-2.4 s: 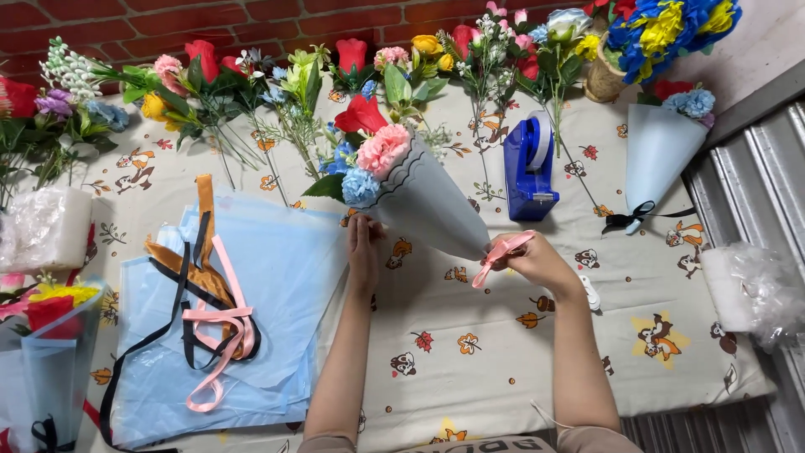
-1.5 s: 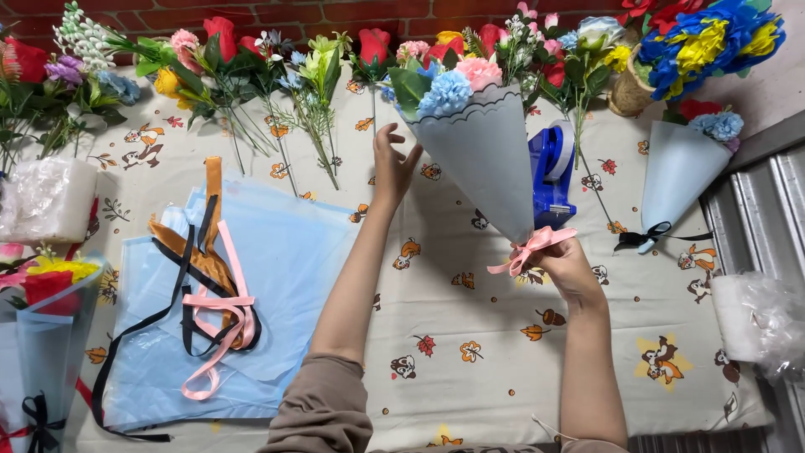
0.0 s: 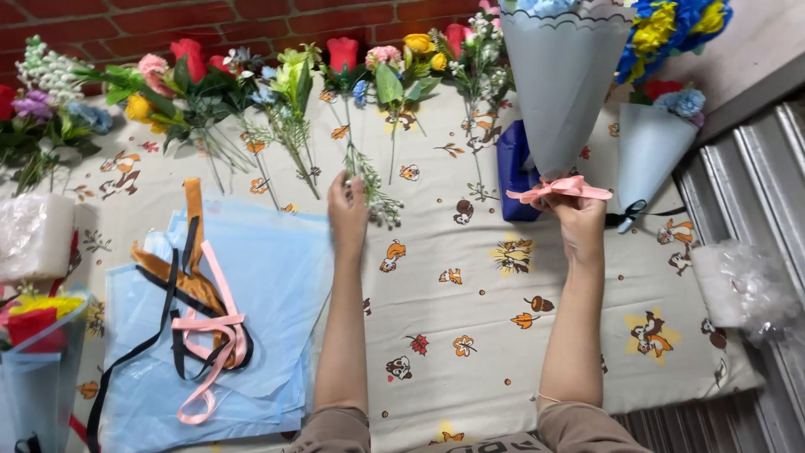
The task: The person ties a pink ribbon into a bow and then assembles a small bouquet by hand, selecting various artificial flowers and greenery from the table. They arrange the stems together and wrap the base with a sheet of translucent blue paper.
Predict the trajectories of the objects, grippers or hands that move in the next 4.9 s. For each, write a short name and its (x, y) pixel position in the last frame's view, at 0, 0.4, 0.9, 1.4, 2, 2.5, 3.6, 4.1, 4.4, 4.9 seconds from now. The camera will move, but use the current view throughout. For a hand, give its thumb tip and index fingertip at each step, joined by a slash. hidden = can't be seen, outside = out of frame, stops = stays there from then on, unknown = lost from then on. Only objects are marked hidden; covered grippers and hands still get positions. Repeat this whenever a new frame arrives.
wrapped bouquet with pink bow: (563, 82) (648, 108) (741, 173) (684, 168) (674, 166) stops
white baby's breath sprig: (374, 191) (363, 183) (368, 181) (371, 182) (369, 185) (366, 183) (386, 224) (432, 195) (396, 103) (376, 150)
translucent blue wrapping sheet: (245, 289) (245, 289) (245, 289) (245, 289) (245, 289) (245, 289) (245, 289) (245, 289) (245, 289) (254, 273)
left hand: (362, 180)/(348, 174) (357, 209)/(348, 195) (358, 210)/(350, 200) (359, 211)/(352, 201) (355, 212)/(350, 203) (368, 215)/(349, 198) (346, 210)/(353, 205) (339, 204)/(352, 199) (361, 219)/(378, 217) (277, 262)/(270, 246)
right hand: (542, 189)/(549, 190) (586, 208)/(598, 212) (631, 241)/(647, 245) (636, 245)/(645, 248) (632, 251)/(645, 251) (552, 241)/(544, 255) (398, 206)/(394, 189) (441, 178)/(440, 190) (433, 127)/(421, 133) (331, 258)/(342, 227)

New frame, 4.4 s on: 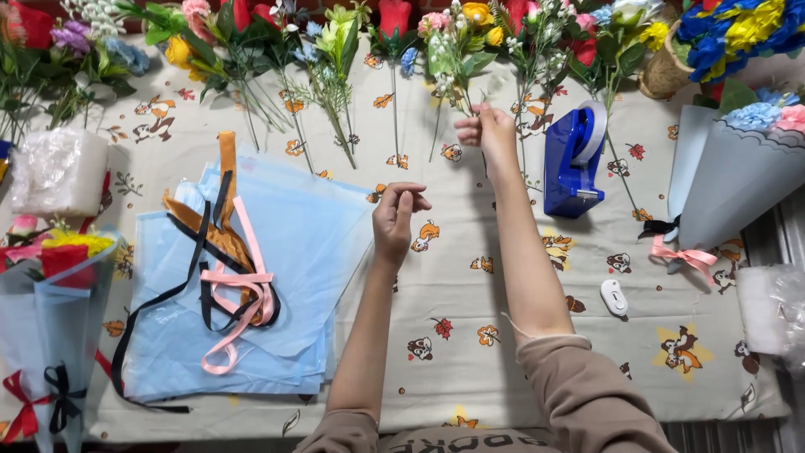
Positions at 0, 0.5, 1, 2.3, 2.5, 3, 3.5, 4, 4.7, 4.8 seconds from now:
white baby's breath sprig: (453, 73) (426, 121) (426, 121) (452, 95) (494, 65) (460, 84) (472, 109) (484, 116) (464, 99) (469, 100)
translucent blue wrapping sheet: (283, 245) (284, 234) (291, 225) (431, 259) (451, 250) stops
left hand: (406, 192)/(423, 191) (311, 226)/(305, 209) (289, 233)/(273, 220) (470, 273)/(473, 240) (482, 249)/(483, 227) (442, 192)/(448, 197) (460, 202)/(458, 207) (461, 211)/(457, 215) (454, 197)/(459, 194) (454, 198)/(460, 194)
right hand: (486, 104)/(471, 108) (362, 228)/(376, 199) (358, 214)/(357, 213) (494, 168)/(489, 161) (489, 164)/(489, 153) (444, 188)/(447, 189) (464, 167)/(459, 178) (473, 163)/(466, 168) (479, 177)/(489, 137) (477, 179)/(488, 138)

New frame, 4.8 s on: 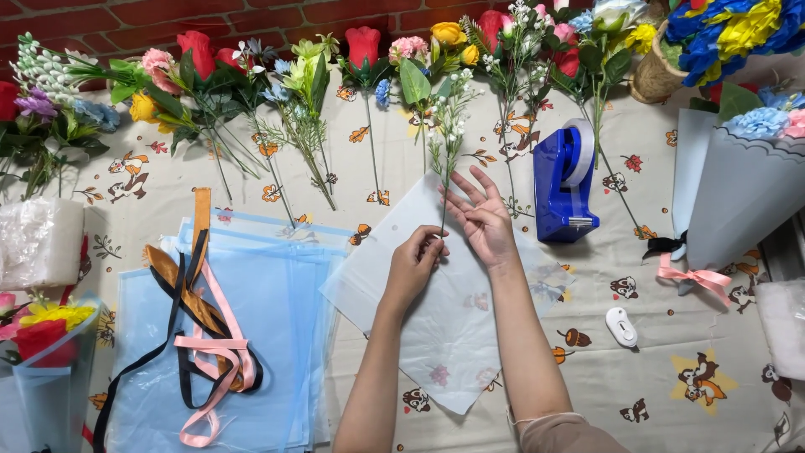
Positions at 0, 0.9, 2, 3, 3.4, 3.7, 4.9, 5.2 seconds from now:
white baby's breath sprig: (448, 132) (449, 146) (464, 151) (461, 155) (450, 158) (425, 156) (460, 153) (460, 153)
left hand: (440, 240)/(446, 234) (447, 243)/(448, 237) (448, 243)/(449, 246) (442, 236)/(445, 247) (432, 233)/(445, 237) (436, 235)/(441, 238) (396, 213)/(392, 209) (380, 159)/(366, 155)
right hand: (464, 215)/(472, 170) (452, 207)/(454, 182) (455, 207)/(456, 200) (460, 193)/(459, 192) (445, 201)/(448, 198) (431, 212)/(433, 208) (449, 196)/(442, 200) (449, 196)/(443, 200)

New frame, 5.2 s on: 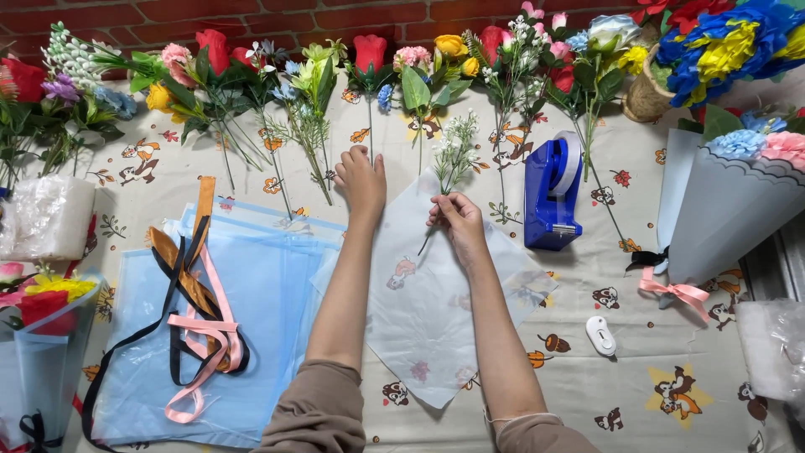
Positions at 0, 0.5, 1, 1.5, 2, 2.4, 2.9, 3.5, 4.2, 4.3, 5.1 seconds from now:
white baby's breath sprig: (453, 156) (451, 158) (449, 157) (471, 161) (483, 151) (470, 151) (465, 146) (454, 141) (356, 129) (343, 129) (340, 127)
red rose stem: (369, 67) (336, 58) (393, 109) (421, 117) (330, 117) (363, 119) (442, 134) (422, 145) (330, 143) (319, 145) (318, 147)
pink carnation stem: (411, 59) (411, 59) (411, 59) (411, 59) (411, 59) (411, 59) (411, 59) (411, 59) (411, 59) (411, 59) (374, 66)
blue flower stem with leaves: (410, 93) (410, 93) (410, 93) (410, 93) (410, 93) (410, 93) (410, 93) (410, 93) (410, 93) (410, 93) (387, 89)
left hand: (378, 158)/(365, 153) (350, 167)/(357, 167) (386, 219)/(399, 224) (399, 217)/(412, 219) (368, 217)/(374, 196) (385, 220)/(394, 203) (425, 237)/(441, 233) (433, 241)/(451, 243) (371, 212)/(384, 217) (365, 213)/(376, 216) (364, 208)/(375, 210)
right hand: (440, 196)/(434, 200) (439, 197)/(433, 200) (436, 197)/(430, 201) (435, 201)/(433, 200) (448, 194)/(446, 190) (440, 197)/(438, 193) (439, 198)/(440, 196) (434, 209)/(439, 209) (448, 208)/(444, 197) (447, 209)/(443, 197) (429, 131)/(425, 122)

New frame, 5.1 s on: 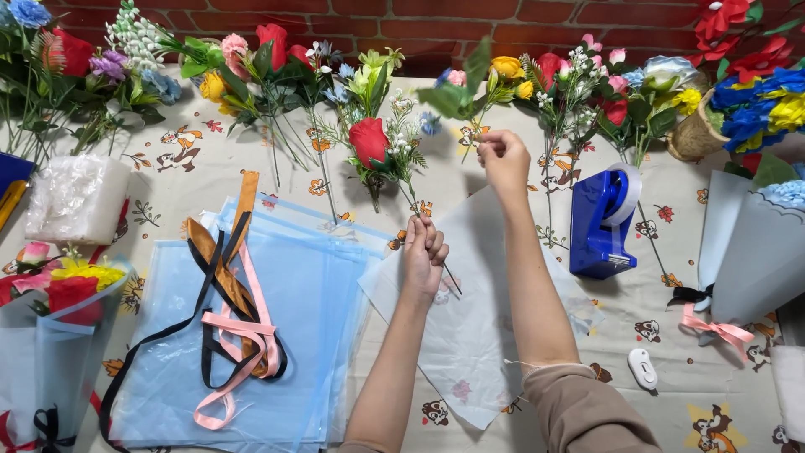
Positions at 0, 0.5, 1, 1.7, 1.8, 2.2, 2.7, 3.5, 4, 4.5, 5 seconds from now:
white baby's breath sprig: (401, 136) (403, 133) (407, 132) (473, 122) (477, 124) (484, 123) (476, 130) (460, 144) (486, 132) (497, 132) (505, 131)
red rose stem: (375, 154) (375, 151) (378, 148) (433, 120) (443, 126) (446, 130) (418, 140) (428, 133) (448, 134) (460, 129) (464, 134)
pink carnation stem: (455, 81) (454, 86) (487, 50) (414, 137) (408, 141) (415, 138) (374, 173) (400, 161) (412, 156) (424, 155) (421, 158)
blue flower stem with leaves: (453, 103) (468, 104) (504, 86) (448, 165) (450, 166) (464, 164) (477, 168) (519, 150) (524, 164) (479, 159) (457, 165)
left hand: (415, 219)/(426, 223) (415, 218)/(427, 222) (420, 215)/(432, 208) (446, 219)/(460, 217) (447, 221)/(462, 217) (445, 223)/(456, 217) (443, 216)/(454, 224) (448, 224)/(460, 220) (455, 225)/(468, 225) (462, 230)/(475, 236) (472, 230)/(479, 229)
right hand: (485, 148)/(481, 139) (489, 150)/(496, 142) (516, 139)/(499, 133) (448, 220)/(449, 207) (449, 218)/(452, 203) (453, 216)/(455, 208) (461, 213)/(462, 208) (485, 202)/(491, 204) (480, 200)/(478, 197) (475, 202)/(486, 196) (466, 208)/(472, 210)

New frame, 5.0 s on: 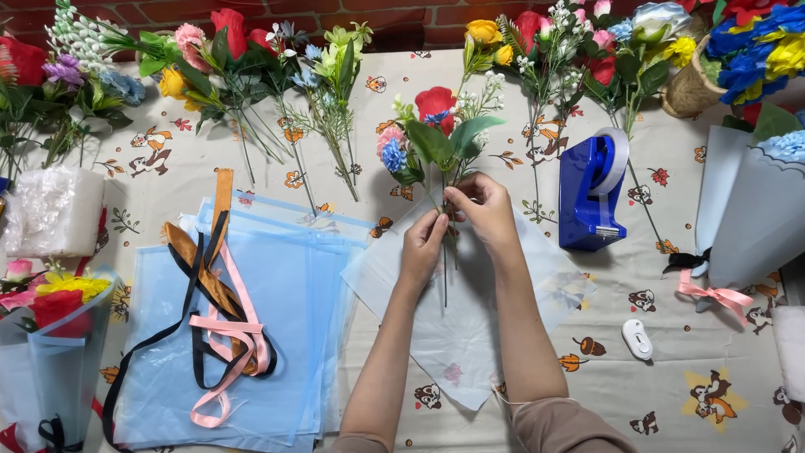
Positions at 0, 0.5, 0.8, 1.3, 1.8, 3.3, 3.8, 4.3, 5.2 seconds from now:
white baby's breath sprig: (478, 103) (470, 101) (479, 109) (493, 117) (486, 106) (439, 110) (448, 110) (470, 108) (466, 106)
red rose stem: (435, 111) (429, 107) (445, 109) (460, 107) (456, 104) (397, 116) (413, 113) (431, 113) (426, 111)
pink carnation stem: (391, 141) (384, 137) (395, 134) (359, 148) (359, 140) (407, 139) (397, 132) (409, 139) (415, 131)
blue flower stem with leaves: (425, 146) (417, 147) (431, 147) (458, 134) (467, 136) (446, 152) (428, 144) (430, 160) (443, 139)
left hand: (451, 212)/(460, 210) (438, 214)/(450, 222) (440, 213)/(455, 225) (424, 206)/(424, 194) (415, 207)/(411, 190) (429, 215)/(436, 201) (429, 209)/(436, 225) (442, 218)/(445, 232) (444, 212)/(456, 225)
right hand: (444, 190)/(452, 191) (437, 184)/(431, 191) (440, 192)/(434, 192) (446, 183)/(441, 183) (451, 181)/(445, 178) (425, 199)/(431, 203) (428, 197)/(433, 202) (434, 202)/(439, 203) (442, 187)/(437, 198)

